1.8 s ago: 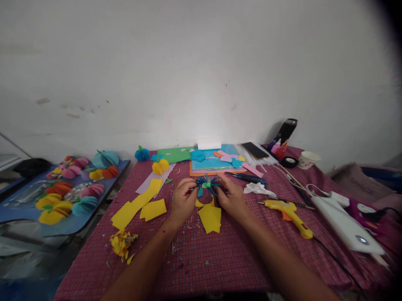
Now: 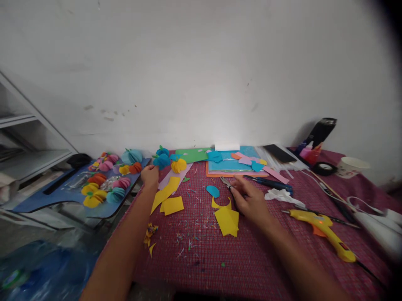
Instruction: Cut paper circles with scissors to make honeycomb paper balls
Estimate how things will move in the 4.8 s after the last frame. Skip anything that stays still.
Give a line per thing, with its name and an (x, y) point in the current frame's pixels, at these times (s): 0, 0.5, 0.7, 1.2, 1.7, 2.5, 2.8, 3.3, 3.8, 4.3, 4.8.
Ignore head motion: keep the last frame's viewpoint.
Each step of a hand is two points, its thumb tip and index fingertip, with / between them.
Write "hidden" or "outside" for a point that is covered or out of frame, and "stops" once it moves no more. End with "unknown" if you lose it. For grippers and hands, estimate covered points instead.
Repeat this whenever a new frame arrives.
folded yellow paper: (225, 220) (225, 220) (225, 220) (224, 221) (225, 197) (227, 200) (227, 196) (228, 193) (226, 184) (202, 201) (204, 214)
folded yellow paper: (234, 224) (234, 224) (234, 224) (234, 224) (234, 224) (234, 224) (234, 224) (234, 224) (234, 224) (228, 218) (224, 214)
right hand: (234, 190)/(233, 175) (234, 190)/(229, 181) (233, 194)/(228, 193) (230, 216)/(219, 204) (228, 192)/(234, 197) (232, 187)/(235, 196) (234, 187)/(237, 196) (233, 188)/(234, 196) (232, 186)/(230, 190) unknown

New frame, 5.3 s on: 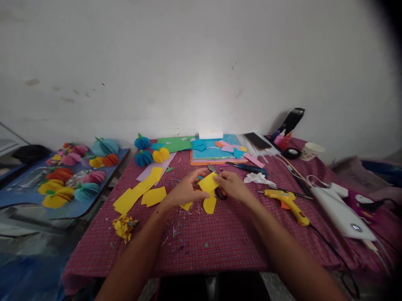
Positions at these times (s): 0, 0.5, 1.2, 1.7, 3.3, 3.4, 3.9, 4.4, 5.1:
folded yellow paper: (209, 183) (208, 185) (206, 186) (186, 200) (183, 208) stops
yellow paper oval: (210, 205) (210, 205) (210, 205) (209, 204) (204, 186) (203, 186) (204, 187) (200, 196) (201, 198)
folded yellow paper: (155, 196) (155, 196) (155, 196) (155, 196) (155, 196) (155, 196) (155, 196) (160, 192) (205, 180)
left hand: (208, 195)/(209, 172) (201, 178)/(205, 178) (201, 178)/(200, 182) (180, 181)/(180, 181) (201, 183)/(201, 186) (200, 183)/(199, 188) (166, 168)/(168, 164) (159, 195)/(161, 195) (206, 175)/(206, 176)
right hand: (214, 178)/(218, 185) (221, 167)/(218, 179) (210, 181)/(213, 188) (214, 203)/(208, 201) (207, 184)/(210, 192) (207, 184)/(209, 192) (207, 184)/(212, 190) (205, 188)/(203, 191) (206, 184)/(206, 190)

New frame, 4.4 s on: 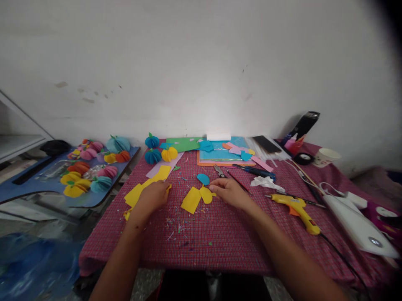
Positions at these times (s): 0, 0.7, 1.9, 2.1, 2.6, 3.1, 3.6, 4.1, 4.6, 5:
folded yellow paper: (168, 188) (211, 179) (209, 181) (209, 182) (209, 183) (213, 181) (216, 174) (223, 178) (220, 180) (215, 173)
folded yellow paper: hidden hidden (199, 184) (199, 185) (200, 187) (201, 186) (197, 186) (187, 177) (202, 193) (199, 190)
left hand: (166, 191)/(168, 191) (212, 175)/(213, 175) (203, 174)/(205, 170) (202, 173)/(207, 170) (205, 172)/(211, 171) (203, 173)/(209, 174) (200, 173)/(204, 171) (186, 165)/(194, 164) (210, 181)/(215, 186) (206, 176)/(211, 179)
right hand: (210, 188)/(208, 190) (212, 184)/(212, 190) (212, 185)/(216, 194) (212, 186)/(214, 195) (212, 187)/(219, 191) (213, 184)/(212, 188) (221, 174)/(218, 174) (220, 176)/(219, 179) (216, 179)/(217, 180) (226, 171)/(221, 174)

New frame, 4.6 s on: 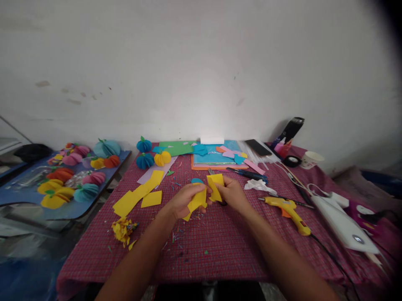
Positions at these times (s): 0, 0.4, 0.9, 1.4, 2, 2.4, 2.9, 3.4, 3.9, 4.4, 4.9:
folded yellow paper: (215, 186) (211, 179) (209, 185) (203, 200) (207, 202) stops
folded yellow paper: (197, 200) (195, 196) (178, 180) (185, 182) (203, 186) (210, 184) (215, 180) (205, 198) (203, 220) stops
folded yellow paper: hidden hidden hidden hidden (195, 197) (196, 198) (183, 187) (181, 186) (193, 191) (204, 187) (207, 186)
left hand: (205, 187)/(211, 192) (201, 182)/(206, 184) (175, 167)/(181, 169) (180, 168)/(189, 170) (203, 183)/(203, 176) (205, 184)/(205, 179) (187, 175)/(183, 171) (183, 173)/(181, 170) (193, 175)/(195, 173) (199, 179)/(201, 176) (201, 181)/(201, 184)
right hand: (212, 184)/(212, 185) (221, 176)/(216, 179) (212, 182)/(218, 190) (207, 191)/(208, 198) (208, 187)/(208, 195) (211, 183)/(215, 190) (224, 174)/(224, 180) (207, 186)/(207, 195) (202, 202)/(201, 191) (208, 188)/(212, 193) (209, 188)/(209, 192)

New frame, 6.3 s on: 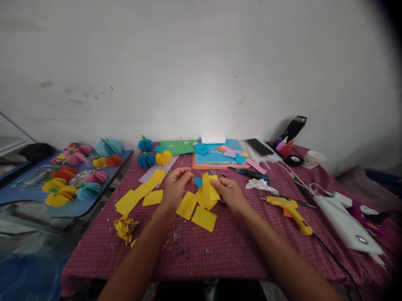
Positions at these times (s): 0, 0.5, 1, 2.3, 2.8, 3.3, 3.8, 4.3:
folded yellow paper: (210, 190) (206, 200) (205, 200) (206, 208) stops
folded yellow paper stack: (153, 197) (153, 197) hidden (203, 189) (199, 193) (201, 193) (200, 195) (202, 191)
left hand: (190, 173)/(190, 171) (159, 182)/(159, 177) (156, 194)/(160, 192) (199, 183)/(200, 187) (199, 184)/(202, 188) (197, 188)/(203, 185) (196, 199)/(204, 184) (201, 188)/(201, 187)
right hand: (212, 181)/(213, 190) (210, 187)/(210, 190) (209, 187)/(210, 192) (210, 191)/(213, 197) (203, 200)/(211, 201) (209, 192)/(215, 199) (207, 195)/(212, 198) (214, 184)/(214, 188)

